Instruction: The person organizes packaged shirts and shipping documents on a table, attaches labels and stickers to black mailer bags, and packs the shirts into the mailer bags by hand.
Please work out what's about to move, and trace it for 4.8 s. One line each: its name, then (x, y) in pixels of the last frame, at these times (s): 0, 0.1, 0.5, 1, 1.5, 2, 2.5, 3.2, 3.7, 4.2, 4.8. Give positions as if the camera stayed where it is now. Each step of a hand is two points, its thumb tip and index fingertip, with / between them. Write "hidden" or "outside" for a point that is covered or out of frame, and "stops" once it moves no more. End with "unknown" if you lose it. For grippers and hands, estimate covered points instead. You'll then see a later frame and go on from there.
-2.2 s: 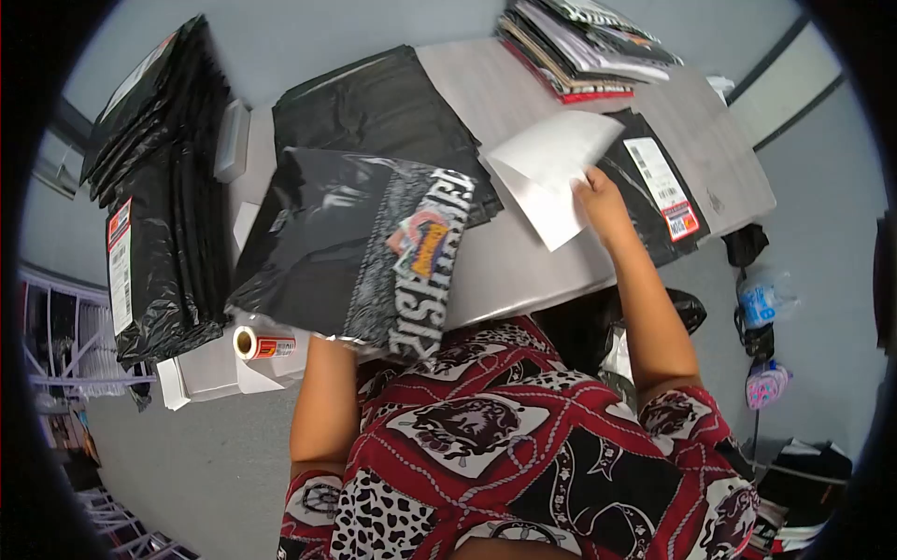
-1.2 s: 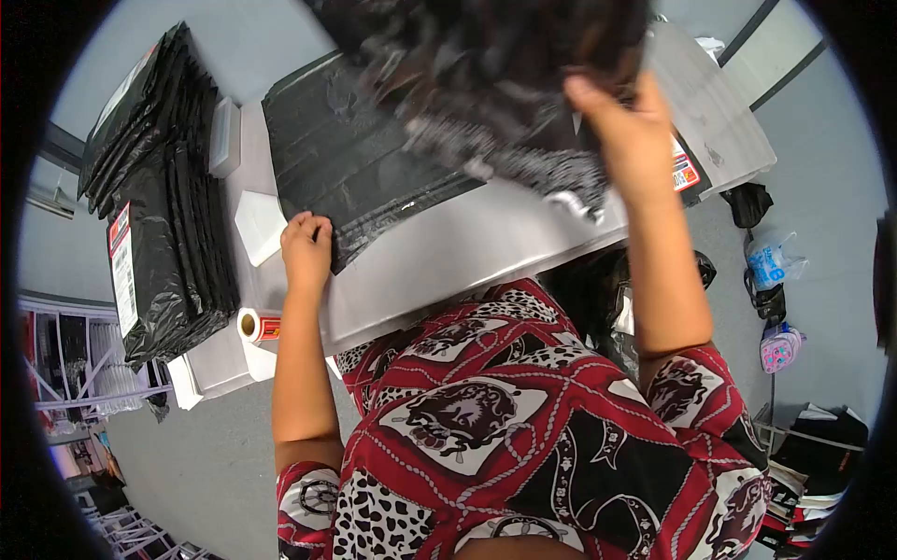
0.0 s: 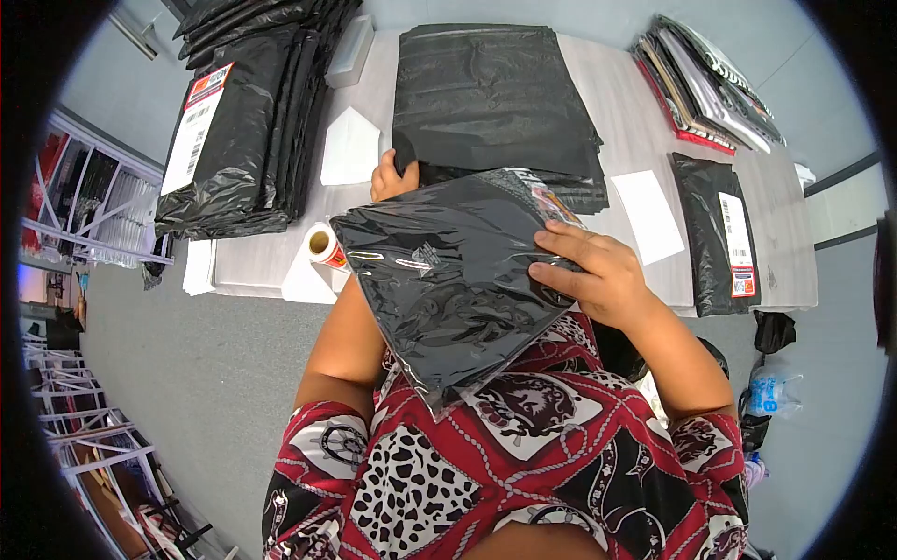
black printed shirt in clear plastic: (455, 273) (459, 271) (502, 239) (508, 283) (521, 329) hidden hidden hidden hidden hidden hidden
black mailer bag: (488, 101) (489, 98) (493, 93) (498, 134) (516, 233) (562, 69) (591, 43) (517, 189) (514, 187) (535, 206) (533, 207)
clear adhesive liner strip: hidden hidden hidden hidden hidden hidden hidden (438, 291) (580, 226) hidden hidden
left hand: (422, 178)/(413, 157) (421, 172)/(407, 159) (424, 168)/(414, 148) (412, 242)/(410, 205) (366, 333)/(367, 272) unknown
right hand: (564, 276)/(536, 267) (570, 272)/(543, 262) (596, 257)/(571, 239) (607, 225)/(609, 216) (637, 314)/(632, 315) unknown

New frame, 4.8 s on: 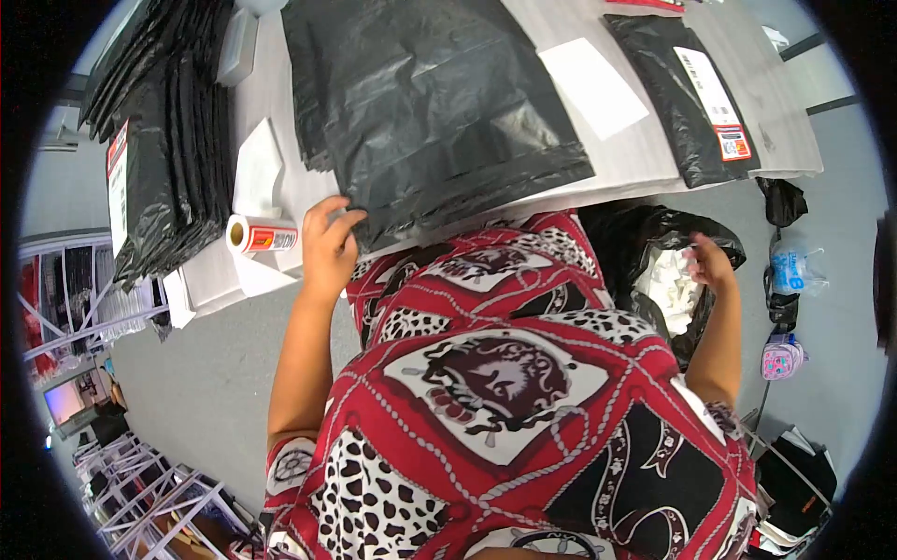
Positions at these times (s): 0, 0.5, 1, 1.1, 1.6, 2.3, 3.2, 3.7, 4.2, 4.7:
black mailer bag: (435, 112) (424, 97) (427, 97) (428, 95) (434, 101) (431, 93) stops
white packing slip: (594, 87) (594, 87) (594, 87) (594, 87) (594, 87) (590, 98) (588, 81) (411, 158) (382, 147) (365, 54)
left hand: (347, 231)/(354, 213) (342, 224)/(351, 211) (347, 227)/(349, 212) (348, 224)/(347, 211) (353, 223)/(348, 218) (341, 238)/(328, 232) (340, 270)/(334, 245) (387, 142)/(372, 162) (357, 136)/(341, 158) (282, 113)/(288, 116)
right hand: (699, 244)/(694, 235) (447, 218)/(413, 179) (581, 147)/(570, 114) (577, 138)/(571, 110) (582, 147)/(578, 141) (580, 74)/(548, 47) (651, 49)/(650, 36) (454, 114)/(452, 88) (401, 92)/(407, 85) outside

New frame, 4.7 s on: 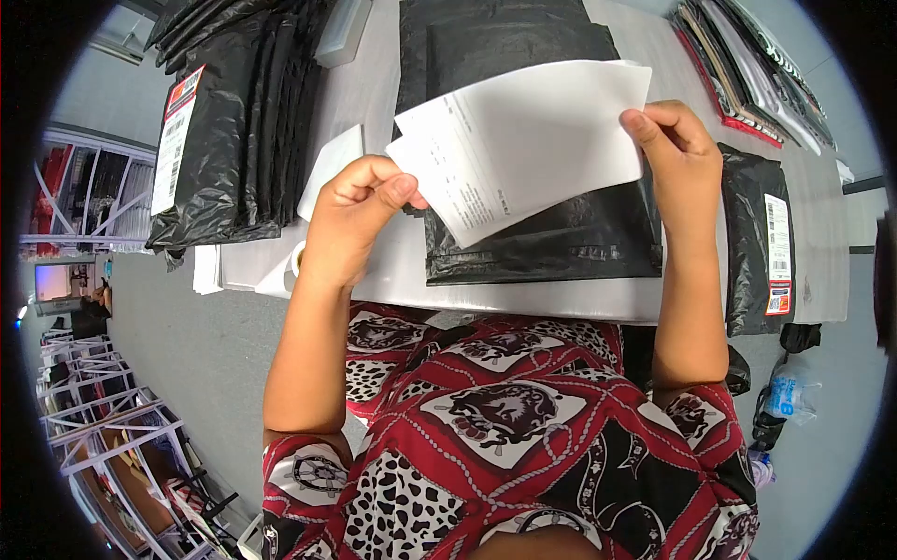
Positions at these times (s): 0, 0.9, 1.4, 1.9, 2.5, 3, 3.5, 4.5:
black mailer bag: (547, 231) (547, 231) (547, 231) (552, 157) (561, 207) (529, 182) stops
white packing slip: (526, 147) (701, 130) (545, 230) (543, 228) hidden hidden hidden hidden
white barcode shipping label: hidden (321, 106) (356, 131) (356, 131) (356, 131) (356, 131) (390, 101) (412, 201)
left hand: (414, 178)/(417, 181) (200, 160)/(210, 154) (414, 248)/(420, 220) (457, 272)/(461, 267) (518, 197)/(538, 177) (467, 163)/(461, 131) (316, 106)/(328, 85) (399, 176)/(394, 120)
right hand: (622, 116)/(628, 119) (728, 160)/(725, 160) (597, 231)/(604, 228) (573, 277)/(575, 253) (597, 142)/(590, 133) (613, 122)/(620, 118) (639, 105)/(645, 94) (454, 189)/(475, 164)

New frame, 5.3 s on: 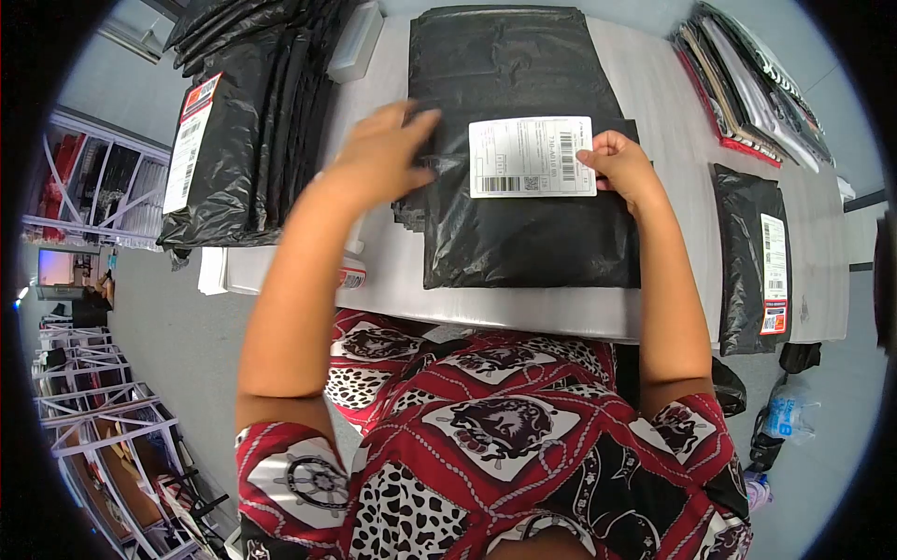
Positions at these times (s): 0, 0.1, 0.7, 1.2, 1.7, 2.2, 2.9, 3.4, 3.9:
white barcode shipping label: (531, 157) (544, 158) (503, 171) stops
roll of red stickers: (350, 276) (350, 276) (306, 277) (314, 272) (313, 273) (314, 277) (319, 270) (315, 267) (327, 267)
red warning sticker: hidden hidden hidden hidden hidden hidden (335, 282) (391, 196) (389, 204)
left hand: (418, 163)/(434, 113) (518, 163)/(530, 122) (285, 286)/(303, 264) (328, 293)/(322, 272) (344, 282)/(324, 270) (328, 289)/(316, 276) (323, 290)/(316, 275) (314, 287)/(305, 271) (323, 252)/(392, 181)
right hand: (579, 154)/(588, 154) (574, 157)/(585, 156) (528, 177)/(536, 171) (347, 288)/(348, 252) (342, 284)/(338, 256) (342, 280)/(338, 256) (347, 278)/(329, 239) (413, 191)/(402, 142) (423, 202)/(441, 139)

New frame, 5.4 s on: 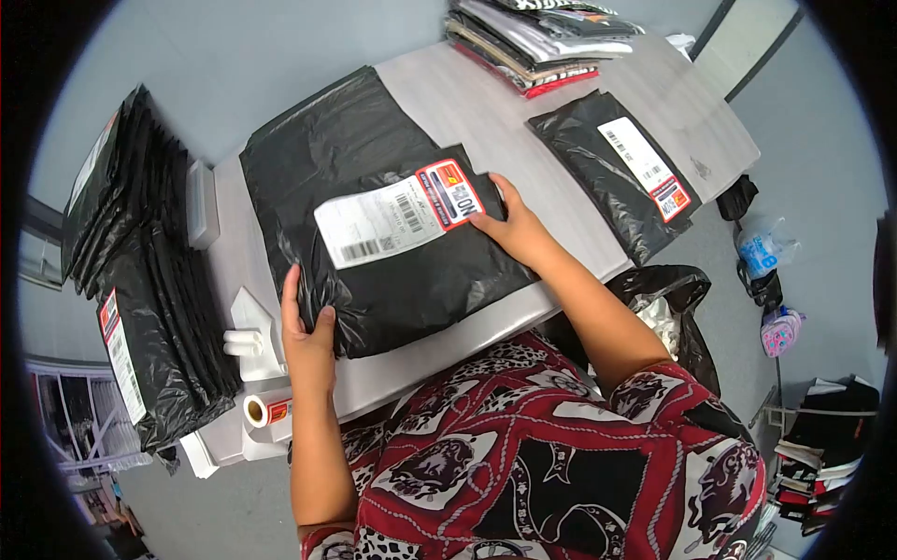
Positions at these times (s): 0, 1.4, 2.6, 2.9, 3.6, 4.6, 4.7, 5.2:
black mailer bag: (413, 259) (610, 161) stops
white barcode shipping label: (378, 223) (628, 137) stops
red warning sticker: (450, 193) hidden (676, 186) stops
black printed shirt in clear plastic: (568, 14) (548, 1) (385, 212) (371, 212) (368, 232) (374, 237) (380, 239) (381, 244)
folded white shipping document: hidden outside (359, 209) (372, 293) (473, 279) (502, 218) (526, 209) (536, 212)
left hand: (333, 310)/(299, 266) (373, 303)/(365, 278) (301, 235)/(350, 199) (311, 282)/(332, 258) (432, 303)/(438, 271) (447, 281)/(434, 243) (443, 299)/(435, 254) (423, 319)/(425, 273)
right hand: (473, 219)/(496, 179) (518, 9)/outside (429, 239)/(399, 225) (428, 260)/(409, 248) (471, 206)/(462, 197) (526, 193)/(532, 157) (543, 188)/(548, 152) (546, 194)/(546, 165)

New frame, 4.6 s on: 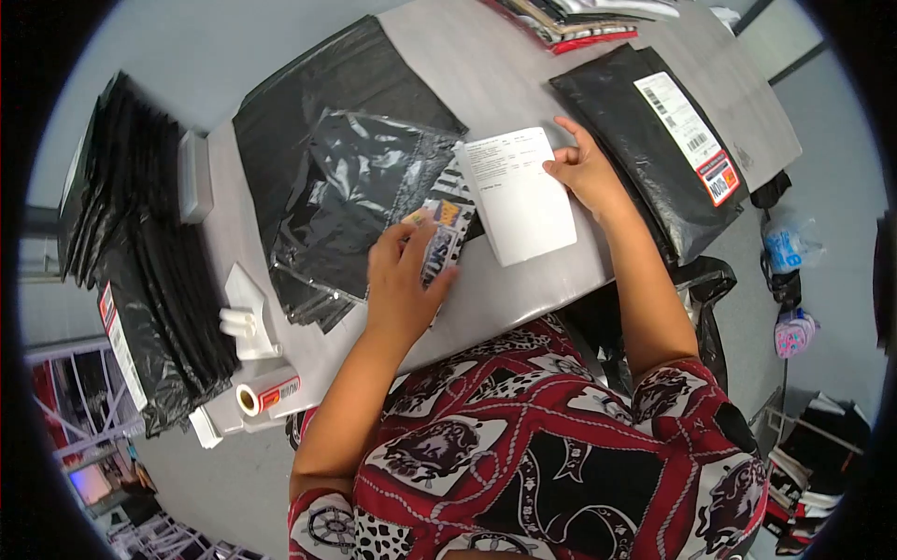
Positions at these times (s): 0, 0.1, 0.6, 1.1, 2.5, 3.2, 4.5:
black printed shirt in clear plastic: (371, 207) (379, 209) (380, 213) (380, 213) (380, 213) (380, 213) (350, 284)
folded white shipping document: (516, 193) (545, 185) (556, 189) (555, 188) (565, 189) (565, 189) hidden
bagged black shirt with colorful stickers: hidden hidden hidden hidden outside (320, 43) (335, 292)
left hand: (445, 270)/(431, 227) (442, 288)/(433, 239) (419, 309)/(421, 258) (417, 310)/(419, 264) (415, 310)/(418, 267) (404, 331)/(404, 286) (313, 310)/(313, 295)
right hand: (546, 167)/(556, 125) (567, 163)/(576, 120) (570, 169)/(573, 135) (572, 158)/(577, 123) unknown

